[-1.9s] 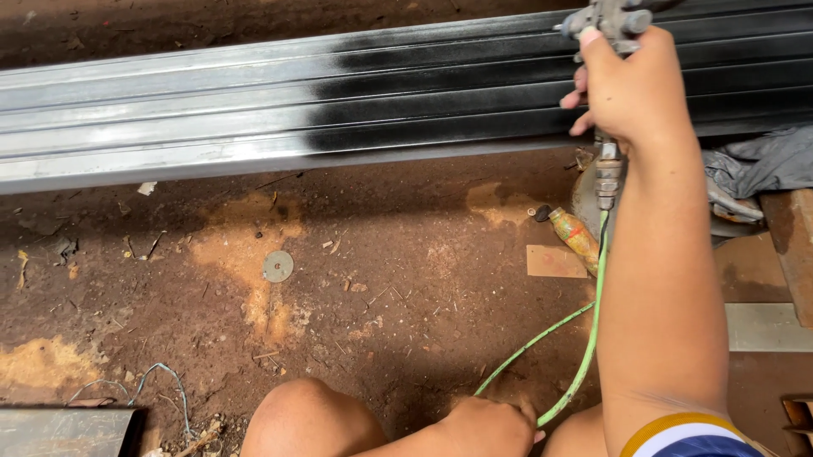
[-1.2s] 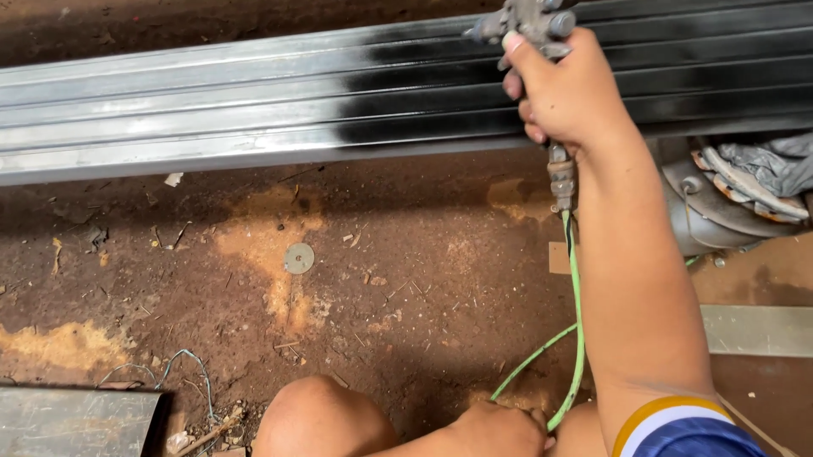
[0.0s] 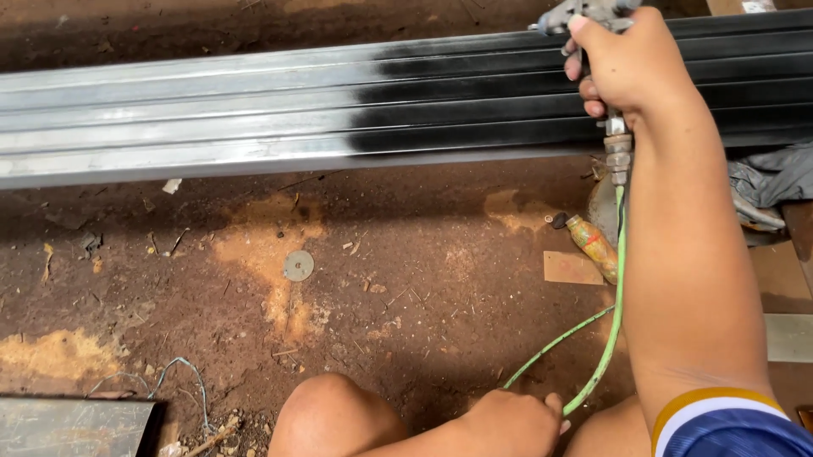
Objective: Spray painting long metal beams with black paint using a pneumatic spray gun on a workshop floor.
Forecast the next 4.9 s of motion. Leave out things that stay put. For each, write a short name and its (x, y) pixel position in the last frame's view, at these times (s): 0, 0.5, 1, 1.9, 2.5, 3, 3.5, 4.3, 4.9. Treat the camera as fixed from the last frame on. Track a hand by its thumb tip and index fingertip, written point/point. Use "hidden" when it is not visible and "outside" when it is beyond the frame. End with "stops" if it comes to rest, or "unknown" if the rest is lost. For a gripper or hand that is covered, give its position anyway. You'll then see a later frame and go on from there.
gray pneumatic spray gun with paint cup: (597, 18) (472, 30) (560, 28) (713, 34) (521, 40) (494, 46) (704, 39) outside (596, 125)
green air hose: (605, 359) (584, 355) (609, 362) (668, 378) (630, 376) (638, 386) (682, 399) outside (673, 442)
left hand: (569, 426)/(538, 420) (560, 429)/(535, 426) (576, 425)/(549, 421) outside/(605, 381) outside/(594, 404) outside/(602, 417) outside/(603, 421) outside/(623, 421) outside
right hand: (579, 23)/(575, 51) (452, 16)/(453, 43) (541, 13)/(540, 39) (698, 22)/(693, 46) (508, 32)/(507, 63) (471, 43)/(475, 75) (675, 42)/(669, 73) outside (568, 143)/(581, 173)

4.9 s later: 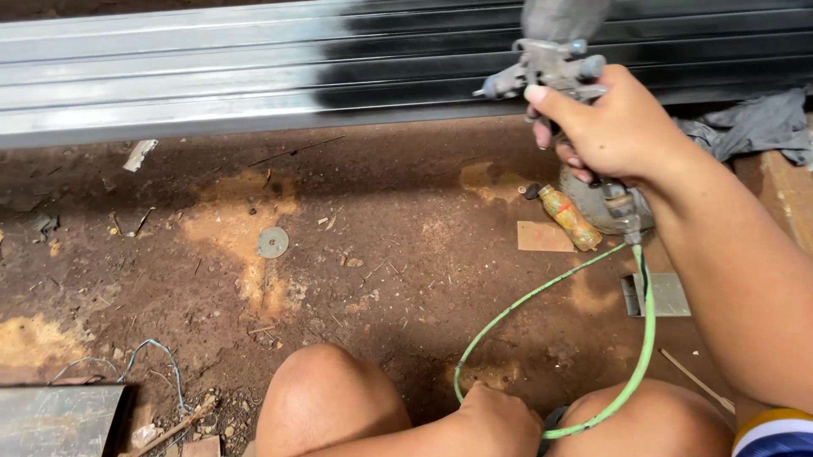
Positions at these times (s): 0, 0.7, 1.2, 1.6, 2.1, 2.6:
gray pneumatic spray gun with paint cup: (556, 70) (439, 74) (703, 84) outside outside (659, 89)
green air hose: (631, 385) (595, 376) (636, 391) (675, 401) (674, 399) (619, 378)
left hand: (528, 433)/(527, 430) (522, 432)/(518, 432) (532, 429)/(525, 410) (581, 417)/(565, 408) (581, 416)/(563, 417) (531, 413)/(531, 415)
right hand: (531, 90)/(543, 120) (420, 95)/(439, 123) (663, 97)/(665, 132) outside outside (641, 112)/(603, 126)

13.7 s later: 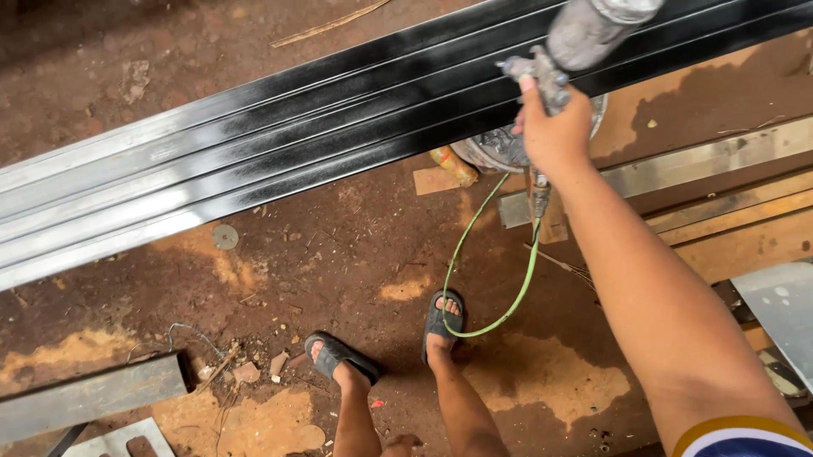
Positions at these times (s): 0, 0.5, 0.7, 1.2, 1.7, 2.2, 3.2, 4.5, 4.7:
gray pneumatic spray gun with paint cup: (551, 79) (657, 72) (565, 95) (437, 173) (424, 244) (419, 245) (569, 152) (581, 87) (639, 82)
green air hose: (489, 329) (504, 327) (505, 340) (445, 367) (421, 297) (419, 297) (446, 367) (470, 350) (476, 347)
right hand: (529, 77)/(523, 116) (629, 75)/(613, 88) (540, 99)/(529, 124) (414, 183)/(403, 200) (406, 255)/(396, 253) (404, 258)/(396, 253) (547, 155)/(549, 166) (555, 84)/(548, 113) (615, 72)/(617, 94)

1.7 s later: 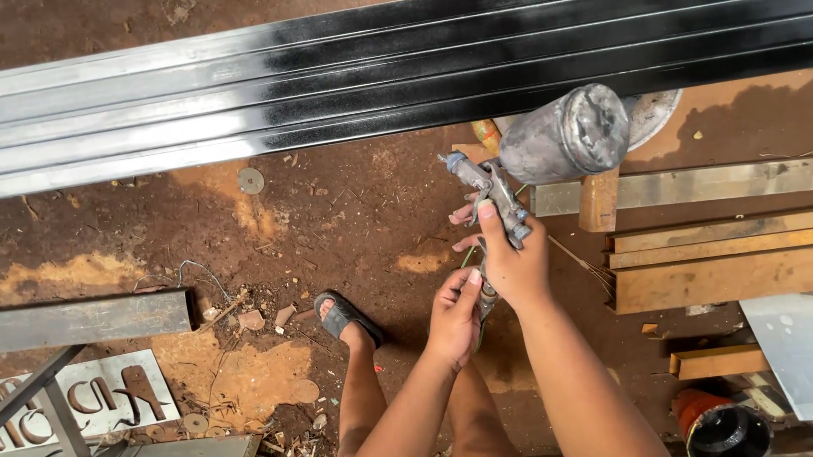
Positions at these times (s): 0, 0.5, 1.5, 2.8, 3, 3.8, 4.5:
gray pneumatic spray gun with paint cup: (503, 193) (498, 193) (667, 122) (688, 58) (750, 63) (499, 73) (164, 153)
green air hose: (470, 255) (467, 256) (480, 329) (505, 317) (512, 314) (467, 306) (331, 325)
left hand: (478, 271)/(487, 263) (477, 274)/(485, 267) (567, 330)/(555, 328) (596, 323)/(577, 298) (607, 324)/(590, 295) (534, 326)/(521, 317) (338, 338)/(355, 326)
right hand: (485, 200)/(468, 200) (482, 203)/(468, 200) (644, 122)/(638, 137) (660, 52)/(644, 82) (726, 48)/(721, 73) (476, 81)/(474, 97) (146, 171)/(162, 182)

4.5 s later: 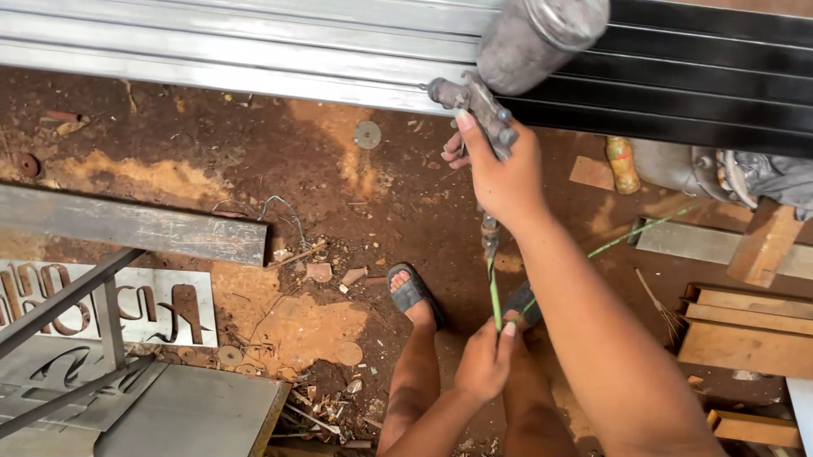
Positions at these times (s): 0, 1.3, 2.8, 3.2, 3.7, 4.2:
gray pneumatic spray gun with paint cup: (485, 104) (504, 242) (387, 182) (273, 166) (195, 162) (302, 162)
green air hose: (497, 311) (363, 418) (337, 383) (327, 383) (319, 384) (333, 380)
left hand: (513, 327)/(516, 318) (308, 450)/(322, 446) (282, 384)/(287, 378) (280, 398)/(290, 391) (285, 399)/(295, 395) (295, 396)/(300, 392)
right hand: (464, 118)/(454, 132) (468, 258)/(462, 234) (372, 177)/(360, 207) (256, 175)/(259, 180) (172, 177)/(186, 184) (280, 169)/(286, 183)

